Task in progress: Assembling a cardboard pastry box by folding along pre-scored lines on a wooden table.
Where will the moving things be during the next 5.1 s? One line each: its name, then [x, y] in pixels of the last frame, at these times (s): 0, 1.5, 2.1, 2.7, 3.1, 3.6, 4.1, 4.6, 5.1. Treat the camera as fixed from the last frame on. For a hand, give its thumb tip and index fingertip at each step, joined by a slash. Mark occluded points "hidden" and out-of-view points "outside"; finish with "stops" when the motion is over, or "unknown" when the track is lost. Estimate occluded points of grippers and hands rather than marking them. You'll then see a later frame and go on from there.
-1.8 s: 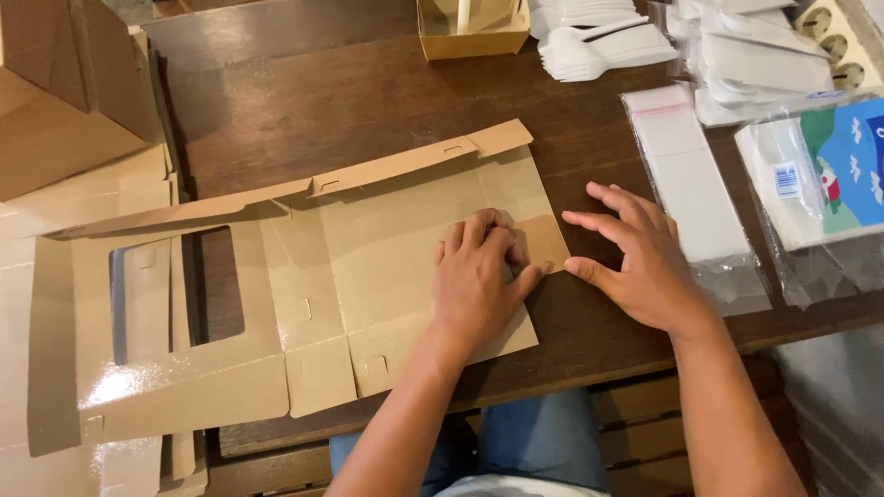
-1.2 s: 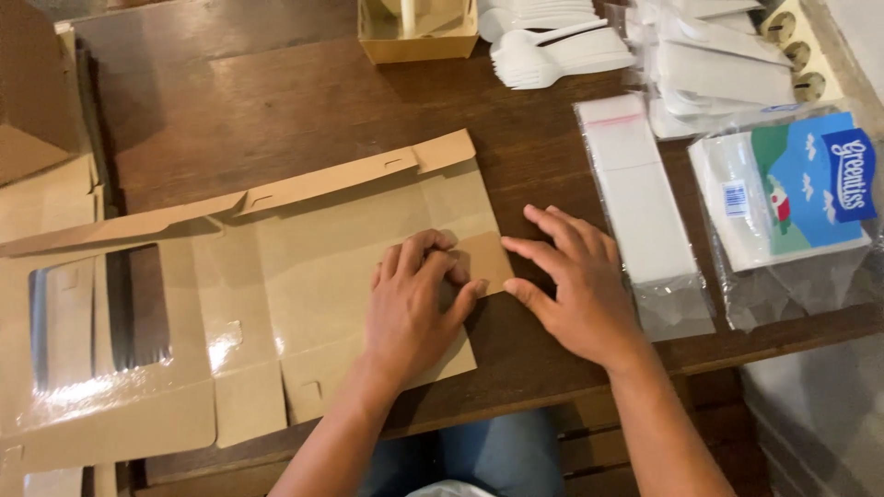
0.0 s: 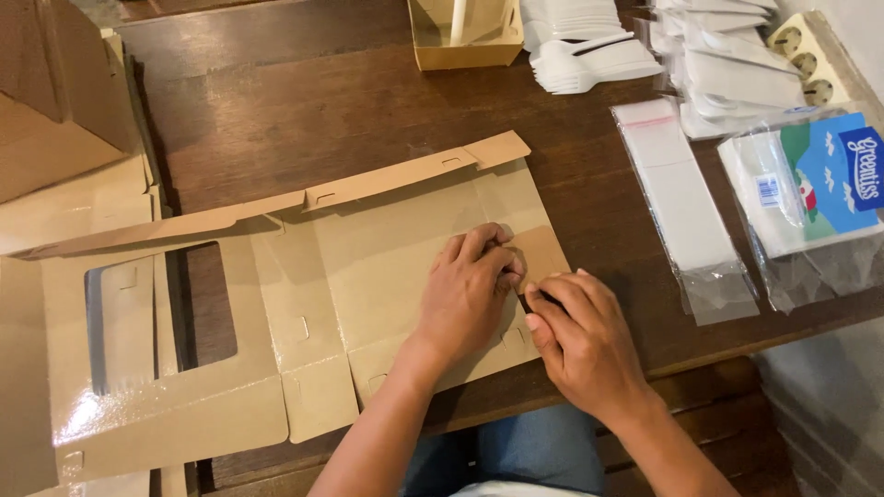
left hand: [511, 270]/[515, 282] [510, 277]/[517, 281] [510, 288]/[520, 274] [533, 291]/[517, 275] [514, 277]/[521, 276] [511, 275]/[519, 273] [509, 275]/[521, 273] [508, 267]/[522, 273] [507, 268]/[522, 273]
right hand: [531, 319]/[525, 295] [551, 313]/[553, 285] [526, 327]/[510, 301] [558, 312]/[552, 284] [572, 306]/[568, 277] [531, 318]/[519, 300] [543, 323]/[515, 298] [582, 309]/[561, 283] [557, 305]/[563, 277]

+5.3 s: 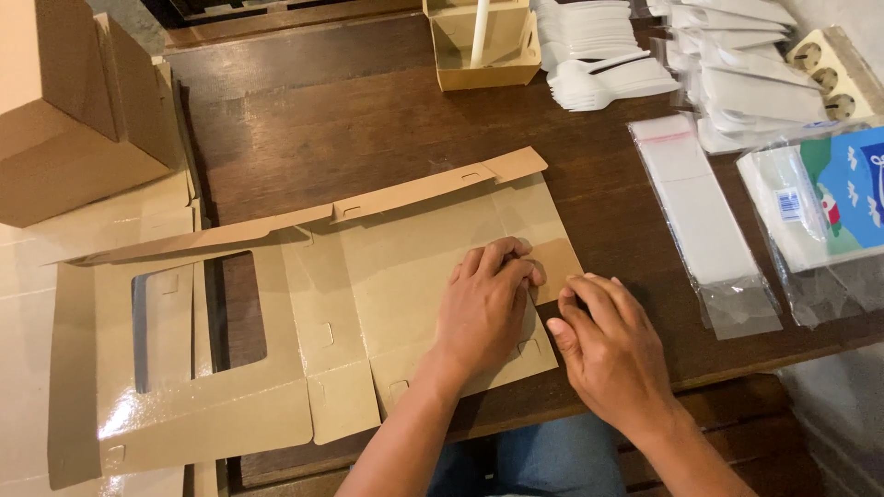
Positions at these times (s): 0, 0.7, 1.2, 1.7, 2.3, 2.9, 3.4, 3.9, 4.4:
left hand: [521, 279]/[536, 282] [526, 302]/[534, 284] [526, 292]/[535, 280] [528, 285]/[536, 279] [544, 295]/[537, 283] [528, 281]/[537, 282] [529, 286]/[536, 280] [527, 279]/[538, 277] [522, 278]/[537, 281]
right hand: [550, 323]/[559, 303] [543, 338]/[521, 314] [546, 340]/[535, 293] [553, 335]/[538, 293] [583, 324]/[576, 283] [572, 315]/[570, 295] [540, 323]/[534, 319] [565, 327]/[543, 292] [596, 318]/[586, 284]

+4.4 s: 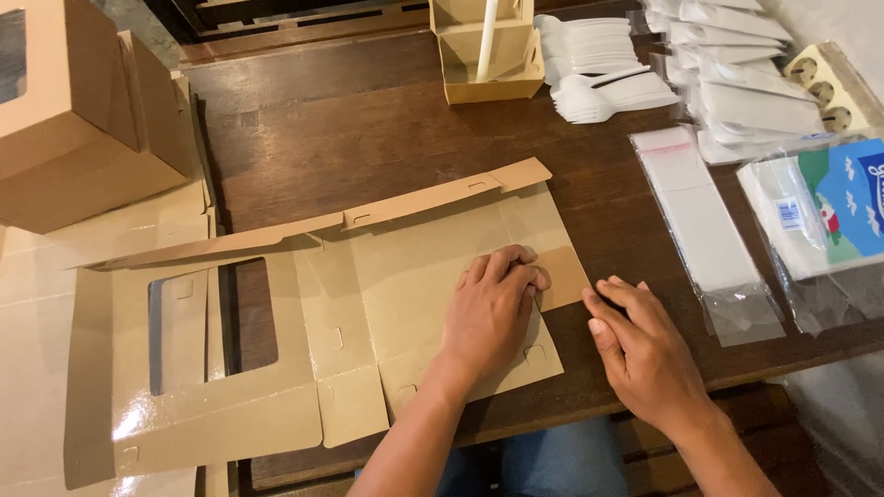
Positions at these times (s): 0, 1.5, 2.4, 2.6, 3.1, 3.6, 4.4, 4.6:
right hand: [601, 325]/[591, 292] [591, 316]/[583, 304] [572, 325]/[564, 308] [552, 331]/[547, 311] [552, 338]/[536, 311] [562, 342]/[551, 302] [595, 327]/[590, 296] [594, 325]/[591, 298]

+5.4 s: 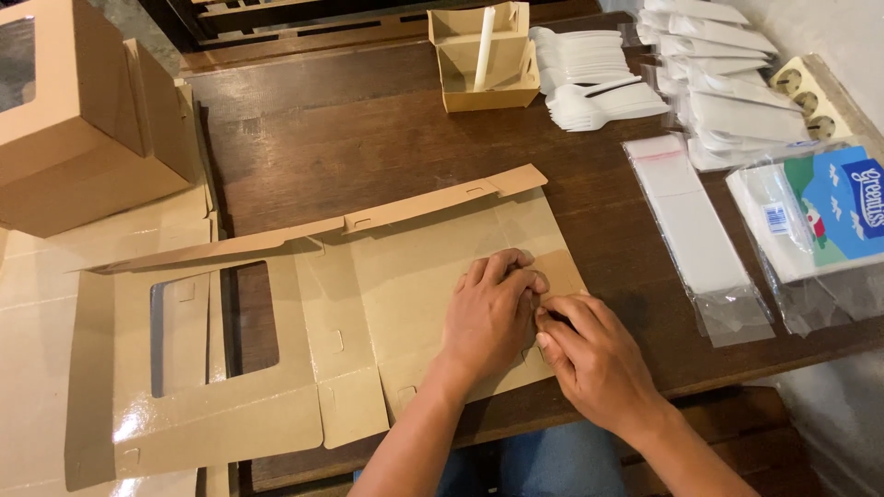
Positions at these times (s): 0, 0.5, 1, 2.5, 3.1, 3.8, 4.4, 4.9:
left hand: [529, 290]/[539, 292] [527, 291]/[540, 291] [526, 288]/[540, 292] [531, 294]/[539, 293] [526, 299]/[540, 291] [524, 290]/[541, 293] [476, 411]/[459, 347] [480, 382]/[473, 362]
right hand: [543, 333]/[536, 319] [540, 346]/[526, 324] [563, 337]/[546, 310] [538, 332]/[536, 317] [543, 339]/[529, 332] [587, 324]/[572, 306] [588, 330]/[574, 302] [591, 349]/[563, 308]

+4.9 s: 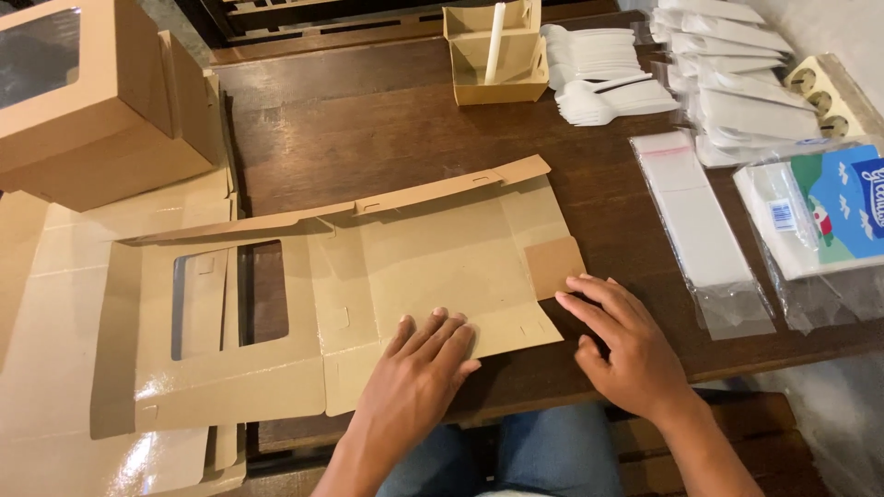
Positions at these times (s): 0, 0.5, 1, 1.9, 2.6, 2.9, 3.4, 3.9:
flat cardboard pastry box blank with window: [348, 294] [365, 301] [371, 292] stops
left hand: [474, 358]/[468, 340] [439, 361]/[436, 330] [425, 324]/[405, 281] [444, 363]/[476, 312] [509, 373]/[506, 320] [516, 368]/[505, 313] [514, 371]/[518, 318] [514, 368]/[519, 324]
right hand: [585, 334]/[558, 292] [556, 324]/[562, 319] [551, 315]/[575, 304] [552, 324]/[554, 290] [518, 330]/[532, 265] [506, 325]/[530, 264] [524, 325]/[550, 249] [565, 319]/[579, 250]

